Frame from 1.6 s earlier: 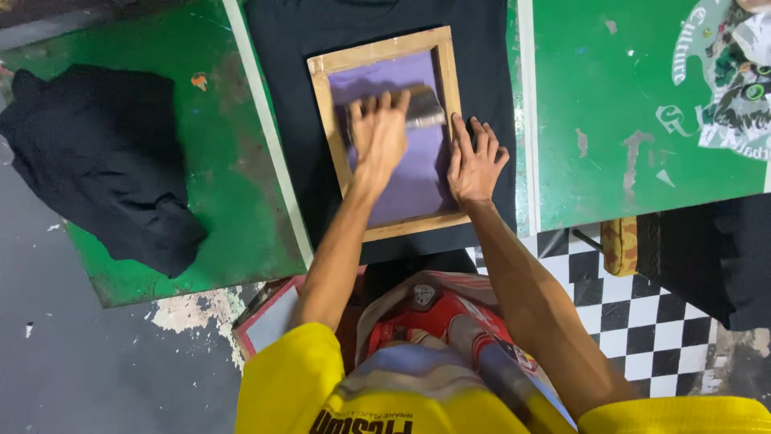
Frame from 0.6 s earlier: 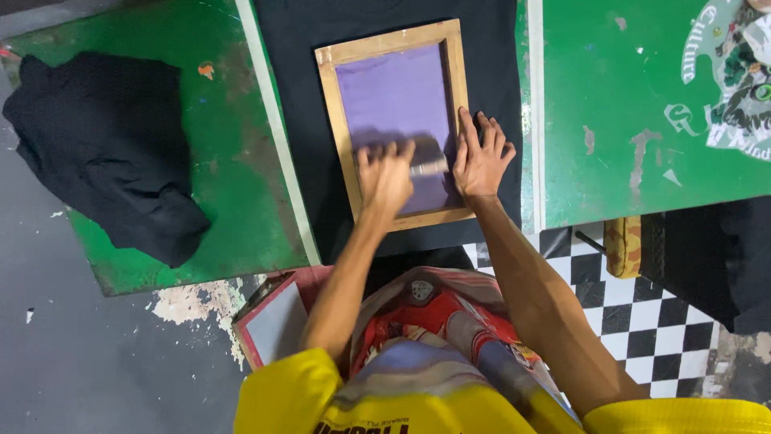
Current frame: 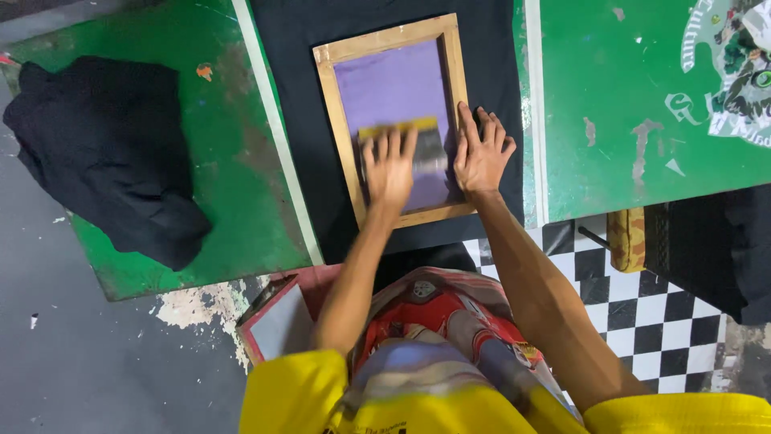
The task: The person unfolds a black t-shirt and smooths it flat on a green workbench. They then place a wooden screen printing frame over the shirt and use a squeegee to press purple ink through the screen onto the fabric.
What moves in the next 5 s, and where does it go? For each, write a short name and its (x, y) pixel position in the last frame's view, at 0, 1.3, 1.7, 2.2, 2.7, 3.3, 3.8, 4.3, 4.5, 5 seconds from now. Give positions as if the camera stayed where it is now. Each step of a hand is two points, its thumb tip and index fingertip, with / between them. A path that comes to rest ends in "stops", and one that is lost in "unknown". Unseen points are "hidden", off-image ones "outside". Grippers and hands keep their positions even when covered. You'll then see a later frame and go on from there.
squeegee with yellow blade: (402, 149) (411, 195) (406, 144) (399, 79) (387, 106) stops
wooden screen printing frame with purple mesh: (395, 123) (395, 123) (395, 123) (395, 123) (395, 123) (399, 127) (397, 133) (399, 139) (397, 141) (396, 146)
left hand: (403, 149)/(412, 126) (413, 193)/(421, 171) (407, 164)/(414, 124) (397, 107)/(404, 63) (404, 161)/(395, 103) (380, 221)/(369, 202) (376, 226)/(365, 216) (371, 234)/(361, 209) (365, 237)/(358, 210) (363, 239)/(359, 214)
right hand: (462, 133)/(460, 104) (462, 135)/(460, 106) (460, 135)/(460, 108) (461, 138)/(461, 111) (458, 141)/(458, 114) (443, 224)/(442, 186) (448, 217)/(448, 197) (454, 229)/(458, 205) stops

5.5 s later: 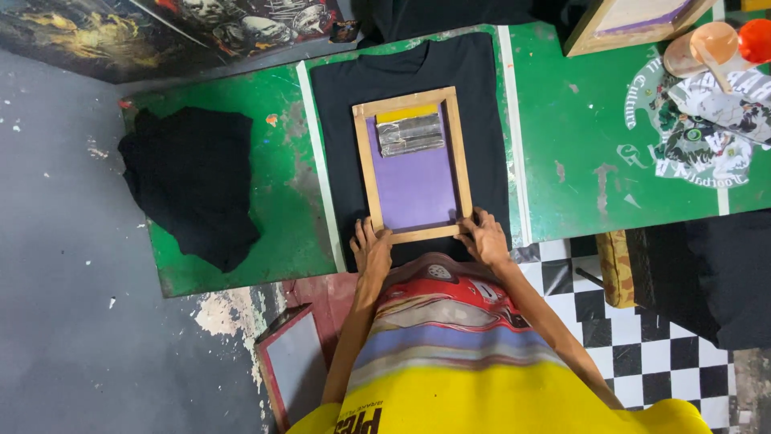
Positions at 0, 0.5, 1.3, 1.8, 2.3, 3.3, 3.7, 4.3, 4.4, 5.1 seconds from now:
squeegee with yellow blade: (410, 130) (410, 130) (409, 111) (407, 119) (424, 218) (418, 202) (411, 172) (411, 175) (414, 204) (406, 123)
left hand: (388, 247)/(388, 236) (398, 182)/(404, 158) (411, 138)/(422, 113) (410, 139)/(415, 119) (428, 236)/(436, 213) (419, 217)/(426, 192) (412, 188)/(419, 172) (414, 191)/(419, 165) (417, 217)/(424, 192) (409, 137)/(414, 116)
right hand: (457, 237)/(458, 222) (458, 188)/(466, 172) (454, 169)/(450, 148) (455, 165)/(453, 147) stops

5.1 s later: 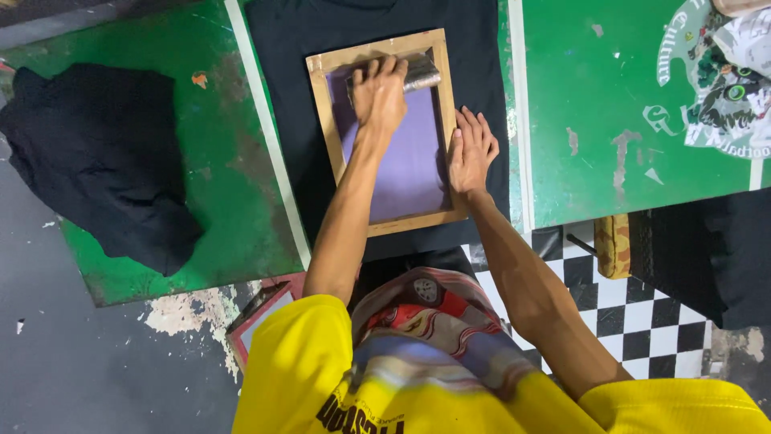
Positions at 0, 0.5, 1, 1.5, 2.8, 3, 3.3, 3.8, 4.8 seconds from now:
squeegee with yellow blade: (395, 77) (408, 199) (397, 102) (404, 149) (375, 92) (366, 92) stops
left hand: (397, 93)/(405, 63) (412, 206)/(421, 183) (396, 117)/(406, 90) (406, 163)/(416, 133) (381, 141)/(382, 86) (376, 182)/(366, 144) (374, 218)/(352, 199) (361, 226)/(354, 205) (347, 230)/(346, 208)
right hand: (458, 130)/(455, 110) (458, 129)/(454, 109) (457, 131)/(454, 112) (458, 129)/(454, 110) (455, 136)/(454, 114) (454, 135)/(454, 112) (451, 133)/(452, 111) (434, 218)/(454, 179) (434, 216)/(433, 196)

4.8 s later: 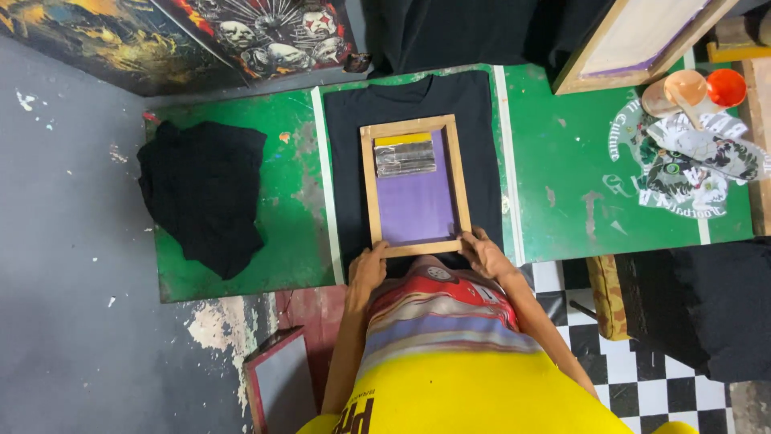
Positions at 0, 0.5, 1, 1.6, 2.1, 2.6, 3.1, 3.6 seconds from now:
wooden screen printing frame with purple mesh: (416, 186) (417, 178) (416, 177) (415, 181) (414, 184) (419, 190) (421, 184) (493, 183)
left hand: (386, 260)/(386, 244) (387, 253)/(379, 245) (386, 252)/(381, 239) (391, 262)/(388, 237) (384, 246)/(385, 229) (390, 205)/(371, 205) (386, 204)/(374, 205) (455, 209)/(440, 212)
right hand: (458, 251)/(457, 235) (459, 245)/(461, 229) (459, 241)/(463, 224) (450, 228)/(467, 219) (452, 218)/(466, 208) (455, 208)/(470, 192) (457, 203)/(471, 192) (535, 197)/(546, 196)

